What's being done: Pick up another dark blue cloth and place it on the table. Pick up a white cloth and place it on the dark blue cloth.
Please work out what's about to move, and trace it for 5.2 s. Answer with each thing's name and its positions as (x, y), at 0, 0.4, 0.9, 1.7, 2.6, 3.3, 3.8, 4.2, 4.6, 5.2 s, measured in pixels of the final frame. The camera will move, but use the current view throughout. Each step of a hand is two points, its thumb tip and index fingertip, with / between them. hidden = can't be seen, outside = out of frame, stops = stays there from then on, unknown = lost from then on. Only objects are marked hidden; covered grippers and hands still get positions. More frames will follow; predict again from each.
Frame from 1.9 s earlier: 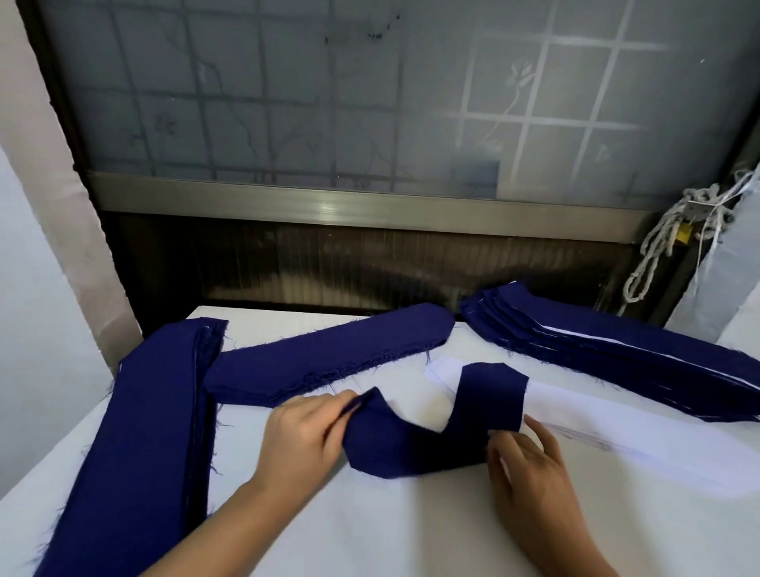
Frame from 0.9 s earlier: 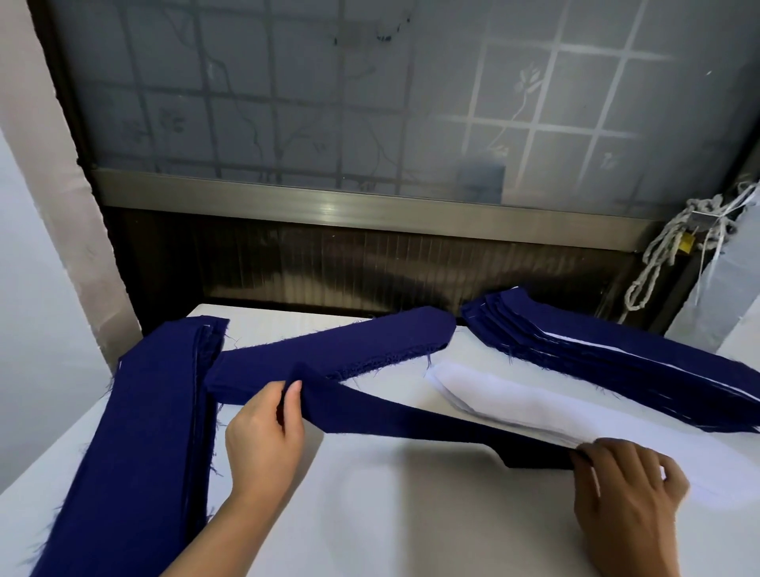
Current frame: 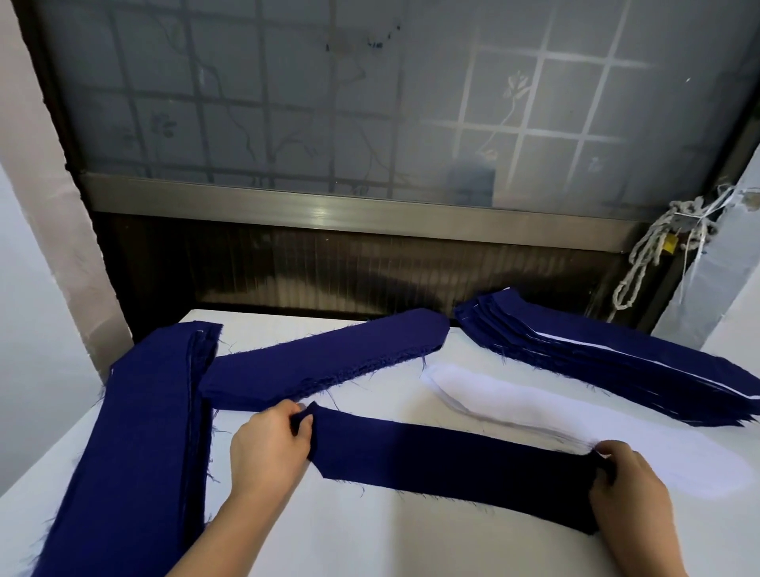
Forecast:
dark blue cloth strip: (454, 464) (452, 461) (452, 460) (429, 461) (459, 495) stops
white cloth strip: hidden (573, 416) (569, 417) (521, 419) (465, 448) (457, 456) (456, 462) (456, 463) (458, 461) (463, 463)
left hand: (302, 411)/(300, 415) (330, 427)/(323, 401) (325, 417)/(323, 400) (321, 411)/(336, 425) (321, 404)/(312, 419) (308, 404)/(309, 405) (311, 408)/(308, 409) (315, 410)/(316, 419) (321, 422)/(325, 416) (316, 422)/(323, 414)
right hand: (607, 486)/(598, 457) (503, 397)/(504, 388) (488, 388)/(482, 390) (435, 388)/(431, 402) (416, 433)/(397, 400) (591, 464)/(598, 435) (595, 470)/(603, 445) (607, 483)/(610, 463) (616, 482)/(618, 467) (626, 483)/(632, 472)

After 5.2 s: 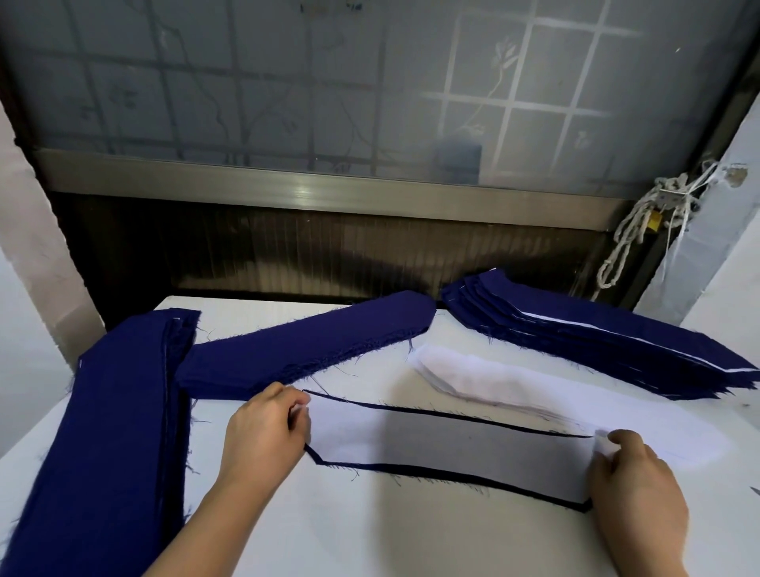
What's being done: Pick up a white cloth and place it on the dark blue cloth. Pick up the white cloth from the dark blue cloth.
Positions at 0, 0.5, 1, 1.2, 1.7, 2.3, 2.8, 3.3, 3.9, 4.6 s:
white cloth strip: (449, 445) (436, 445) (435, 438) (434, 437) (431, 439) (439, 468) (439, 468) (439, 468) (439, 468) hidden
white cloth strip: hidden (576, 403) (562, 401) (560, 400) (555, 392) (458, 428) (439, 424) (449, 417) (444, 407) (443, 451)
white cloth strip: hidden hidden hidden hidden hidden (572, 404) (587, 405) (659, 411) (626, 438) (611, 410)
left hand: (300, 408)/(307, 401) (300, 408)/(299, 409) (301, 410)/(299, 422) (303, 408)/(302, 419) (312, 400)/(307, 416) (316, 405)/(310, 428) (309, 402)/(309, 410) (310, 397)/(305, 411) (297, 388)/(281, 417) (295, 397)/(286, 421)
right hand: (608, 457)/(614, 446) (522, 393)/(517, 380) (462, 364)/(456, 361) (465, 366)/(461, 365) (475, 353)/(470, 357) (332, 461)/(326, 446) (427, 409)/(413, 382) (548, 397)/(553, 406) (580, 389)/(580, 384) (591, 454)/(584, 438)

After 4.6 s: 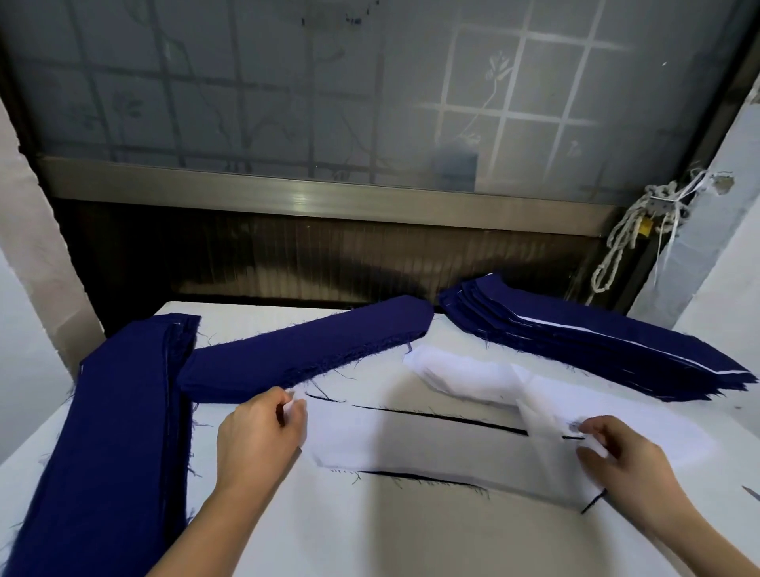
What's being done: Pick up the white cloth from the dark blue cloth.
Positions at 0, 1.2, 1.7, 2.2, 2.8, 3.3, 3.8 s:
white cloth strip: (442, 452) (444, 450) (466, 445) (445, 454) stops
white cloth strip: (606, 410) (662, 428) (630, 414) stops
left hand: (296, 400)/(288, 424) (308, 410)/(299, 420) (303, 389)/(298, 403) (310, 409)/(294, 420) (303, 405)/(293, 418) (307, 414)/(296, 423) (297, 414)/(298, 402)
right hand: (587, 455)/(579, 438) (591, 383)/(591, 364) (369, 427)/(370, 380) (575, 466)/(549, 432) (604, 455)/(589, 432) (591, 454)/(584, 438) (609, 469)/(602, 448)

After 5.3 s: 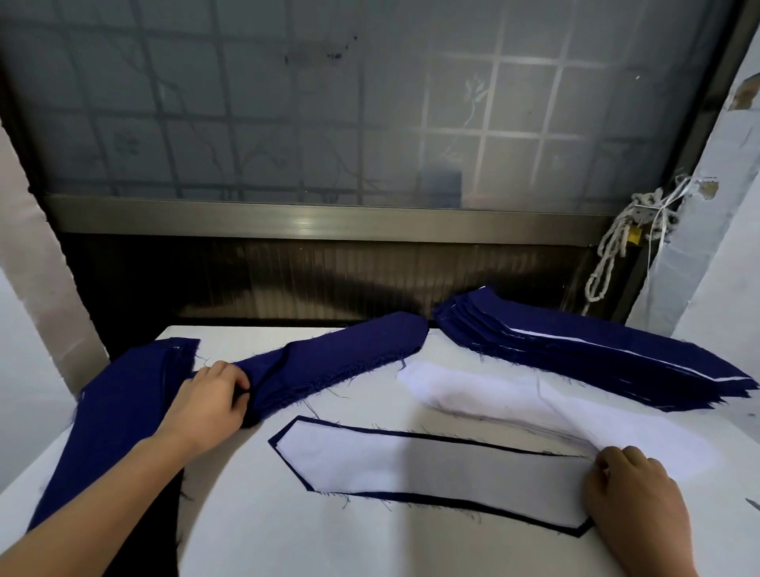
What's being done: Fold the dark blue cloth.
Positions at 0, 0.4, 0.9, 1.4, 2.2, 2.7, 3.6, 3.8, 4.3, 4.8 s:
dark blue cloth strip: (318, 357) (322, 355) (345, 374) (352, 368) (426, 432) (440, 446) (439, 473) stops
left hand: (245, 392)/(248, 384) (251, 382)/(253, 375) (289, 441)/(313, 418) (288, 428)/(305, 419) (278, 407)/(284, 412) (288, 410)/(272, 434) (296, 427)/(293, 424) (296, 429)/(291, 427) (312, 428)/(289, 425) (312, 433)/(291, 449)
right hand: (608, 490)/(610, 493) (606, 485)/(608, 487) (581, 463)/(585, 457) (340, 426)/(323, 401) (568, 424)/(569, 436) (604, 446)/(600, 461) (595, 489)/(614, 504) (607, 489)/(618, 500) (573, 479)/(602, 498) (580, 490)/(566, 451)

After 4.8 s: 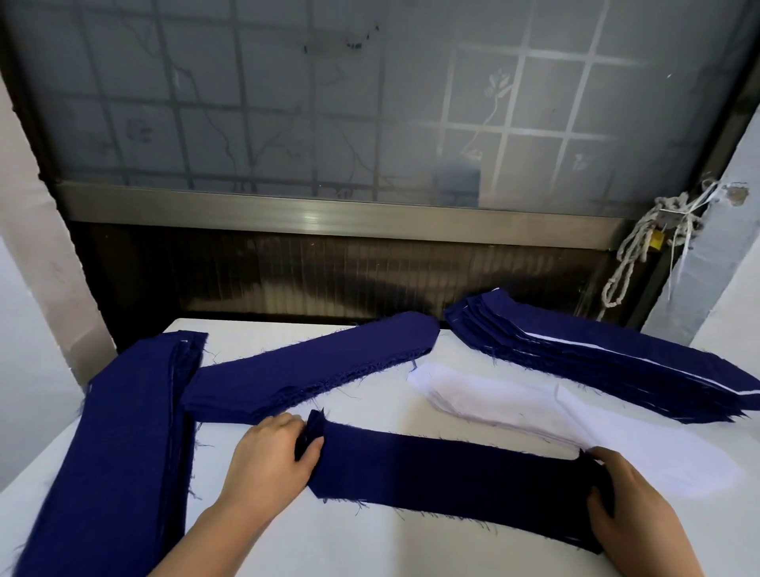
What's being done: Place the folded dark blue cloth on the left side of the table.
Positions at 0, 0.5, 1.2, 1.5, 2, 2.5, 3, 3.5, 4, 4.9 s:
dark blue cloth strip: (451, 478) (301, 485) (222, 472) (184, 465) (114, 453) stops
dark blue cloth strip: (311, 364) (311, 364) (311, 364) (311, 364) (311, 364) (316, 361) (320, 359) (381, 383) (390, 386) (435, 443)
left hand: (322, 434)/(301, 449) (180, 380)/(171, 392) unknown
right hand: (598, 503)/(584, 462) outside/(432, 521) unknown

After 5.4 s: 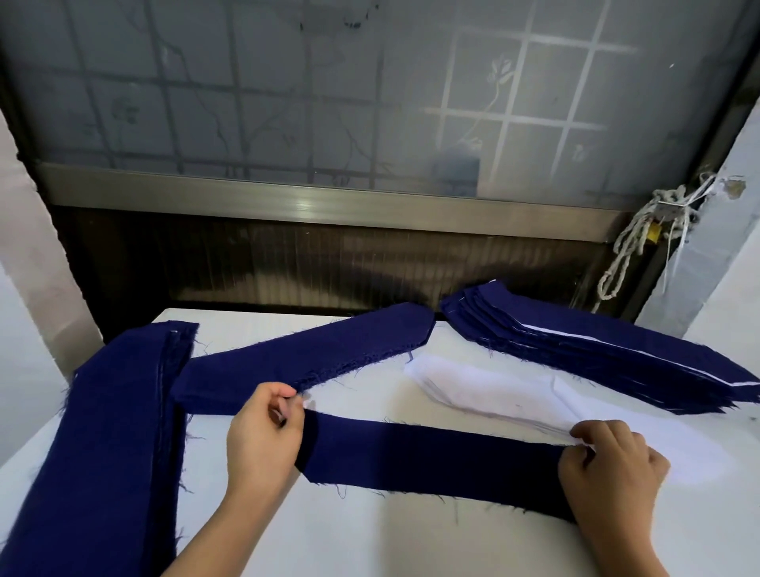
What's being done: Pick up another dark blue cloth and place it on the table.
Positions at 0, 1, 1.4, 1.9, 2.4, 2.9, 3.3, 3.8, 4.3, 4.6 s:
dark blue cloth strip: (439, 462) (443, 460) (446, 459) (450, 458) (450, 457) (479, 456) (463, 477) stops
white cloth strip: (522, 399) (541, 405) (545, 403) (546, 402) (548, 404) (488, 415) (462, 455) (462, 456) (456, 459) (455, 463)
left hand: (299, 399)/(297, 396) (329, 424)/(324, 436) (327, 426)/(324, 435) (329, 426)/(326, 436) (330, 425)/(327, 435) (331, 407)/(341, 425) (331, 420)/(321, 440) (319, 406)/(309, 430) (307, 413)/(291, 434) (304, 414)/(291, 435)
right hand: (583, 459)/(574, 441) (492, 387)/(487, 391) (495, 383)/(488, 384) (477, 394)/(477, 393) (491, 380)/(487, 378) (406, 410)/(405, 411) (379, 440)/(374, 389) (383, 452)/(363, 408) (540, 457)/(514, 412) (591, 484)/(582, 442)

